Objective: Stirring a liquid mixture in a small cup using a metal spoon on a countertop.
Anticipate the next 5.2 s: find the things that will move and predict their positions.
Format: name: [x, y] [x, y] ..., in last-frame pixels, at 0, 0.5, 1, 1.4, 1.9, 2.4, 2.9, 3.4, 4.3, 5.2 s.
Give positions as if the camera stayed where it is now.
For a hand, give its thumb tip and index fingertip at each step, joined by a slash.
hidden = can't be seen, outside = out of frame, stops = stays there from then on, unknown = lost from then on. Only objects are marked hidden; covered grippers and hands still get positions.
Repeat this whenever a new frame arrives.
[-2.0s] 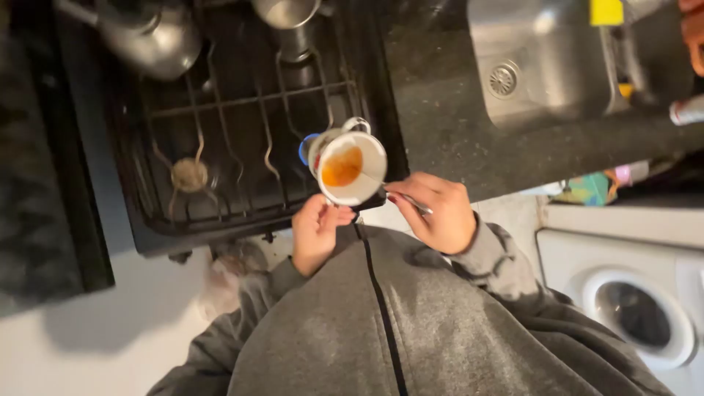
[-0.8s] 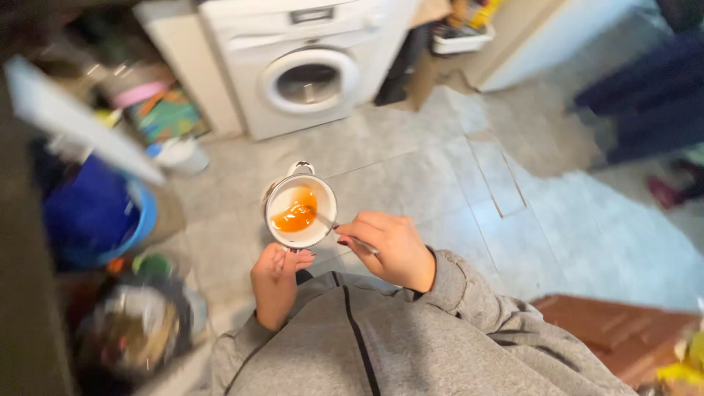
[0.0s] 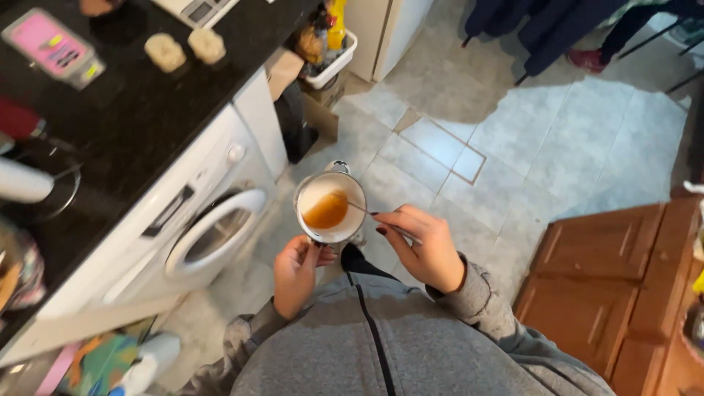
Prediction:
white enamel cup with handles: [331, 206] [339, 129] [323, 74] [314, 47] [316, 31] [314, 34] [312, 32] [310, 36] [308, 7] [308, 7]
metal stirring utensil: [373, 215] [384, 105] [363, 35] outside outside outside outside outside outside outside
left hand: [317, 242]/[323, 243] [332, 166]/[338, 165] [322, 109]/[329, 111] [318, 78]/[324, 80] [322, 60]/[325, 62] [323, 61]/[323, 61] [321, 61]/[322, 61] [317, 66]/[321, 66] outside outside
right hand: [385, 229]/[378, 217] [399, 115]/[389, 104] [375, 40]/[366, 32] outside outside outside outside outside outside outside

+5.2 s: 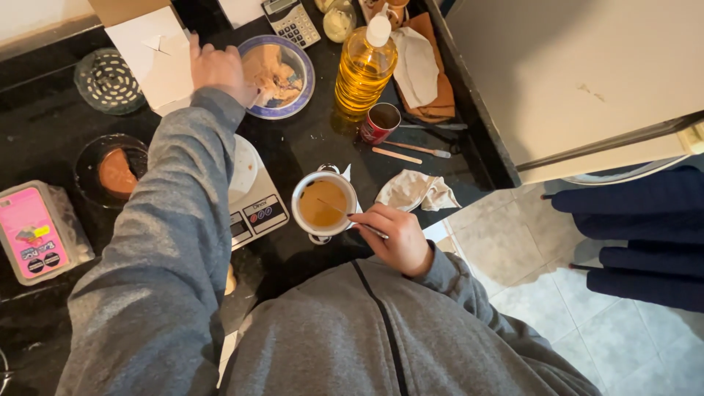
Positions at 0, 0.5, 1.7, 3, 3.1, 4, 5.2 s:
metal stirring utensil: [351, 218] [359, 218] [351, 215] [342, 210] [341, 218] [328, 212] [370, 208]
left hand: [257, 88]/[230, 64] [258, 91]/[231, 62] [247, 214]/[225, 203] [242, 241]/[228, 229] [243, 240]/[228, 229] [241, 245]/[228, 232] [275, 95]/[255, 70]
right hand: [358, 228]/[353, 219] [365, 226]/[361, 216] [352, 215]/[355, 213] [344, 212]/[344, 209] [342, 225]/[339, 220] [322, 220]/[328, 213] [383, 202]/[377, 201]

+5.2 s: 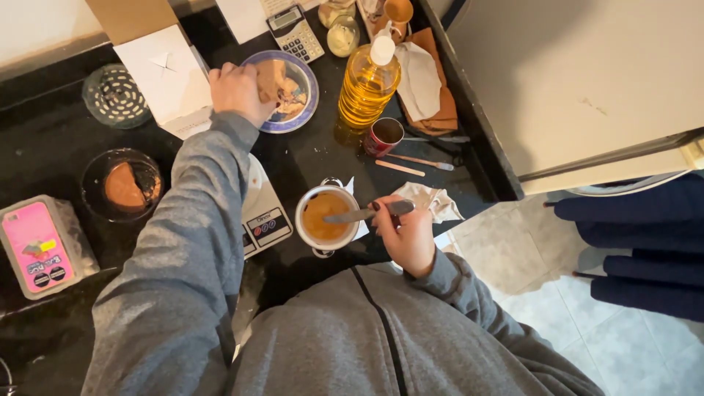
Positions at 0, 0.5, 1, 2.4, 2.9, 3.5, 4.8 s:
metal stirring utensil: [367, 212] [365, 214] [365, 215] [357, 224] stops
jagged peach wax chunk: hidden hidden hidden hidden hidden [262, 91] [317, 221]
left hand: [275, 102]/[255, 78] [269, 87]/[259, 81] [274, 72]/[273, 84] [266, 118]/[254, 105] [268, 112]/[258, 95] [266, 103]/[257, 82] [271, 231]/[267, 224]
right hand: [380, 207]/[374, 206] [377, 207]/[370, 207] [378, 209]/[372, 208] [365, 221]/[362, 219] [366, 220]/[363, 218] [369, 218]/[365, 216] [366, 226]/[364, 222]

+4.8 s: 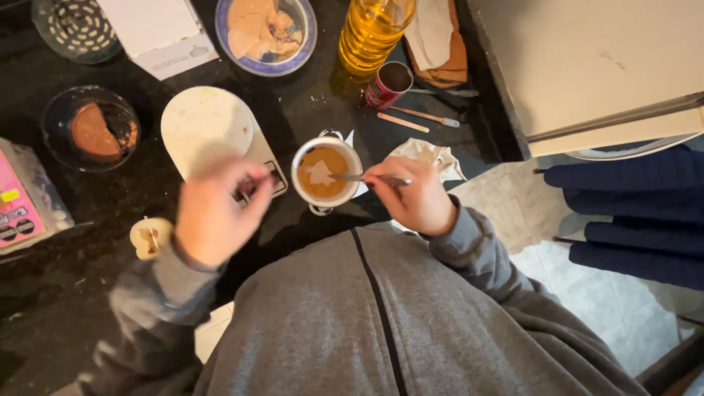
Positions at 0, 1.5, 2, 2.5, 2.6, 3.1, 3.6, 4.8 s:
metal stirring utensil: [367, 178] [341, 189] [324, 178] [337, 162] [335, 161] [332, 171] [331, 171] [338, 182]
left hand: [269, 182]/[263, 174] [312, 211]/[321, 212] stops
right hand: [372, 180]/[370, 176] [339, 197]/[336, 186] [322, 189]/[320, 183] [338, 151]/[342, 154] [334, 152]/[339, 154] [331, 162]/[335, 164] [327, 164]/[332, 162] [337, 182]/[339, 177]

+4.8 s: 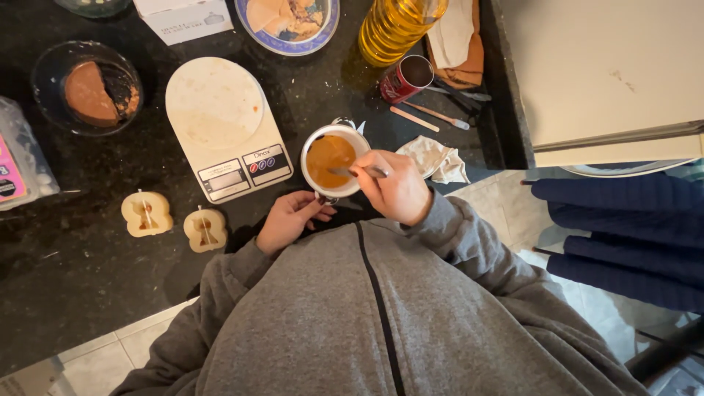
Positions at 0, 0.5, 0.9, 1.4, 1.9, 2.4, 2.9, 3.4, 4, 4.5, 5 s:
white enamel cup with handles: [336, 161] [335, 160] [332, 157] [341, 161] [346, 153] [346, 153] [345, 155] [343, 154] [338, 147] [341, 150] [352, 147]
metal stirring utensil: [357, 172] [339, 171] [367, 165] [377, 185] [368, 191] [372, 184] [371, 188] [372, 186] [373, 179] [375, 164] [375, 159]
left hand: [319, 199]/[327, 203] [319, 199]/[327, 203] [317, 195]/[327, 196] [323, 196]/[327, 197] [325, 188]/[327, 188] [323, 186]/[326, 187] [324, 186]/[327, 187] [322, 186]/[326, 187] [316, 179]/[322, 183] [313, 179]/[317, 189] [262, 22]/[237, 25]
right hand: [356, 172]/[359, 167] [332, 174]/[338, 170] [367, 171]/[370, 167] [382, 194]/[380, 187] [374, 202]/[371, 192] [383, 195]/[379, 188] [380, 198]/[375, 190] [380, 194]/[373, 186] [376, 185]/[374, 179] [380, 170]/[378, 164] [382, 169]/[381, 161]

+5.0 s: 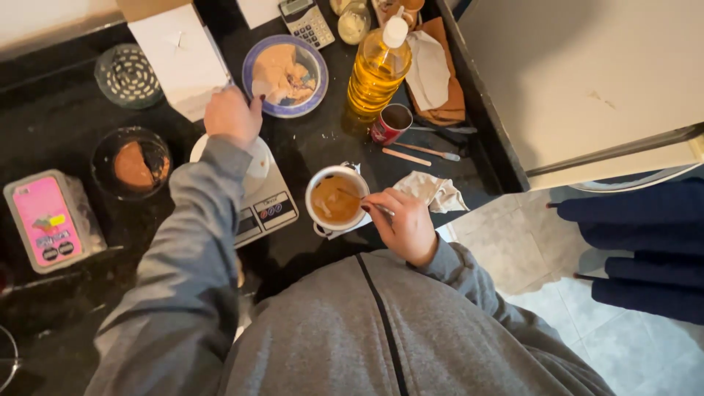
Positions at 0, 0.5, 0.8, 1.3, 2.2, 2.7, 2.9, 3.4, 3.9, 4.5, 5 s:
metal stirring utensil: [362, 200] [365, 195] [366, 195] [367, 195] [369, 200] [370, 201] [367, 188] [363, 191] [358, 195] [361, 188] [376, 181]
squarish peach wax chunk: hidden hidden hidden hidden hidden hidden [308, 120] [322, 184] hidden hidden hidden
flat peach wax piece: hidden hidden hidden hidden hidden hidden hidden hidden hidden [288, 66] [302, 79]
left hand: [261, 98]/[241, 104] [260, 80]/[260, 105] [276, 85]/[257, 80] [273, 73]/[263, 53] [263, 74]/[252, 61] [266, 45]/[262, 41] [297, 111]/[303, 111] [318, 177]/[321, 171] [239, 64]/[238, 56] [285, 90]/[270, 73] [293, 74]/[293, 68]
right hand: [369, 208]/[366, 202] [371, 202]/[368, 194] [370, 202]/[368, 194] [371, 202]/[369, 194] [373, 207]/[372, 197] [375, 204]/[373, 196] [373, 195]/[371, 189] [368, 196]/[368, 190] [360, 201]/[359, 196] [357, 190]/[360, 186] [382, 180]/[380, 177]

